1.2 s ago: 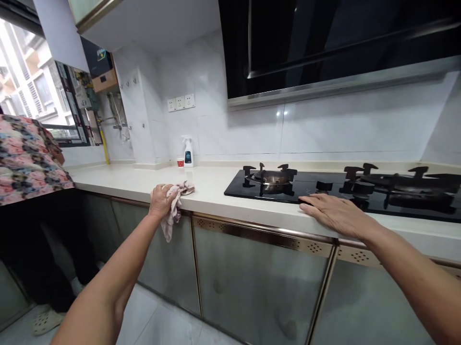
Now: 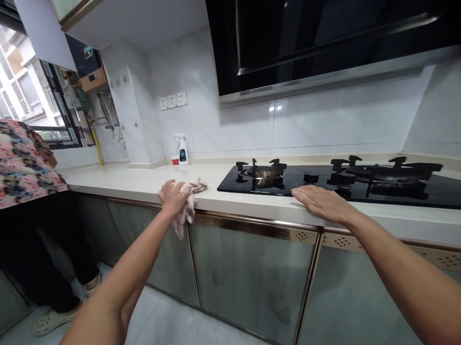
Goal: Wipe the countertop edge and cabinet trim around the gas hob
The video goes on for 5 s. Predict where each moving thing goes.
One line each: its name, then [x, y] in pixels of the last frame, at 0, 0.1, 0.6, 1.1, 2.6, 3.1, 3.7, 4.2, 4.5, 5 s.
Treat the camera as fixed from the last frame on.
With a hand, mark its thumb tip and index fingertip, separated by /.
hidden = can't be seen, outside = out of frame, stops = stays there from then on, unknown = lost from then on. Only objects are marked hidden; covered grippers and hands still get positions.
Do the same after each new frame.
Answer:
pale pink cleaning cloth: [186, 201] [173, 202] [245, 201] [276, 209] [276, 208] [178, 195] [254, 207] [263, 191] [274, 202] [256, 200]
left hand: [188, 189]/[186, 186] [177, 188]/[175, 185] [256, 211]/[247, 198] [270, 220]/[272, 208] [282, 220]/[279, 200] [176, 193]/[175, 186] [257, 195]/[251, 194] [277, 165]/[267, 172] [279, 174]/[274, 171] [223, 191]/[221, 196]

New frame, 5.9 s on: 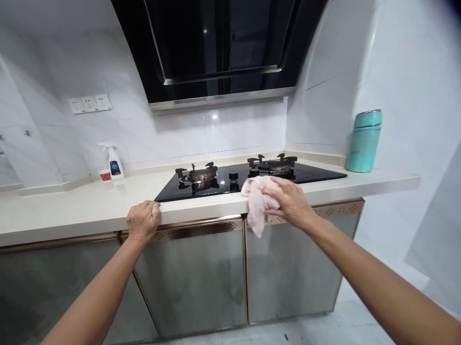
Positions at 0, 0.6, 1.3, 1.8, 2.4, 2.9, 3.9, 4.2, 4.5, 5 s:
pale pink cleaning cloth: [259, 198] [295, 179] [232, 186] [216, 191] [170, 195] [168, 201] [306, 176] [235, 191] [204, 200] [268, 188]
left hand: [156, 205]/[159, 206] [158, 205]/[161, 208] [158, 206]/[159, 214] [159, 206]/[161, 213] [162, 208]/[155, 198] [168, 214]/[159, 197] [160, 204]/[160, 206] stops
right hand: [264, 210]/[262, 192] [264, 175]/[272, 174] [240, 189]/[238, 178] [217, 193]/[217, 184] [172, 199]/[167, 191] [173, 208]/[166, 199] [304, 177]/[310, 172] [237, 191]/[240, 184] [206, 202]/[205, 191] [271, 172]/[273, 167]

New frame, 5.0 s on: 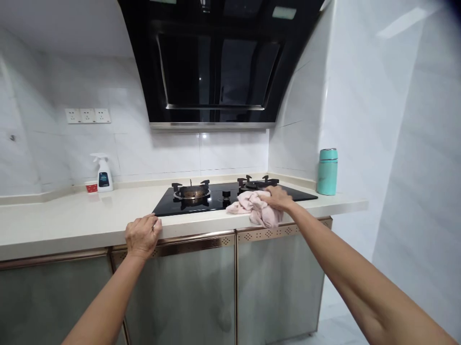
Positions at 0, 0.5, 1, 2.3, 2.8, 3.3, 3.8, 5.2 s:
pale pink cleaning cloth: [258, 206] [252, 207] [168, 216] [176, 215] [192, 223] [196, 218] [110, 224] [94, 236]
left hand: [158, 220]/[158, 222] [159, 219]/[159, 222] [157, 219]/[157, 221] [155, 217]/[156, 217] [208, 230]/[203, 211] [203, 216]/[199, 209] [121, 218]/[112, 215] [102, 243]/[95, 227]
right hand: [261, 191]/[261, 187] [252, 200]/[248, 198] [171, 225]/[169, 210] [169, 226]/[176, 210] [231, 201]/[226, 200] [231, 209]/[228, 206] stops

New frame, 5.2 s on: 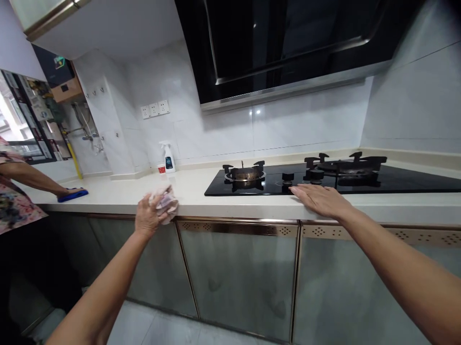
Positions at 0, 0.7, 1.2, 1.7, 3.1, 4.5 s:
pale pink cleaning cloth: [164, 204] [271, 203] [268, 201] hidden [245, 201] [233, 200]
left hand: [169, 210]/[164, 197] [287, 218]/[279, 199] [276, 217]/[268, 198] unknown
right hand: [294, 189]/[291, 189] [294, 189]/[291, 190] [296, 188]/[291, 190] [294, 185]/[289, 188] [277, 211]/[286, 198] [239, 187]/[237, 180]

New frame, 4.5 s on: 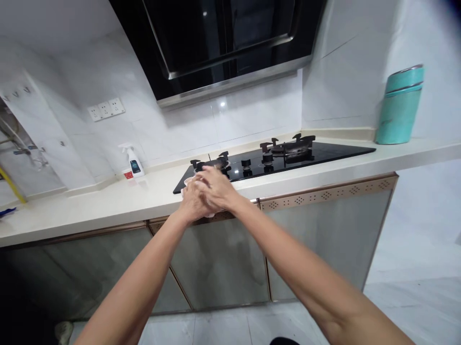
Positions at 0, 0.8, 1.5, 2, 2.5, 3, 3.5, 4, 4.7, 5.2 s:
pale pink cleaning cloth: [198, 196] [280, 179] [200, 202] [237, 188] [218, 193] [200, 199] [209, 198] [207, 200] [149, 212] [220, 197]
left hand: [218, 205]/[214, 179] [194, 204]/[189, 196] [186, 203]/[183, 194] [187, 205]/[187, 200] [190, 203]/[189, 201] [186, 204]/[183, 197] [216, 197]/[209, 180] [215, 200]/[209, 188] [160, 201]/[155, 198] [230, 201]/[225, 186]
right hand: [200, 183]/[199, 176] [276, 186]/[279, 172] [185, 198]/[185, 193] [232, 187]/[231, 181] unknown

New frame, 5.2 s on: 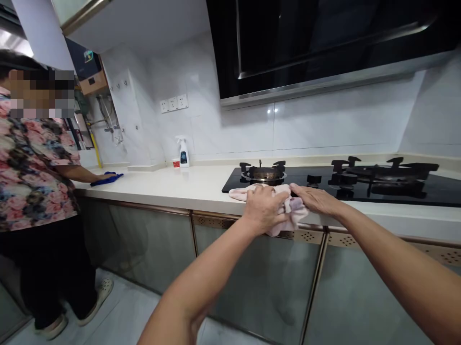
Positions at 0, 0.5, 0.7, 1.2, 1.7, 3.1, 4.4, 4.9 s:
pale pink cleaning cloth: [277, 207] [177, 200] [176, 199] [266, 205] [201, 202] [209, 201] [279, 182] [349, 190]
left hand: [290, 215]/[286, 196] [182, 203]/[179, 187] [179, 198]/[174, 186] [281, 214]/[270, 190] [203, 201]/[200, 187] [212, 199]/[208, 185] [227, 184]/[223, 188] [226, 186]/[224, 188]

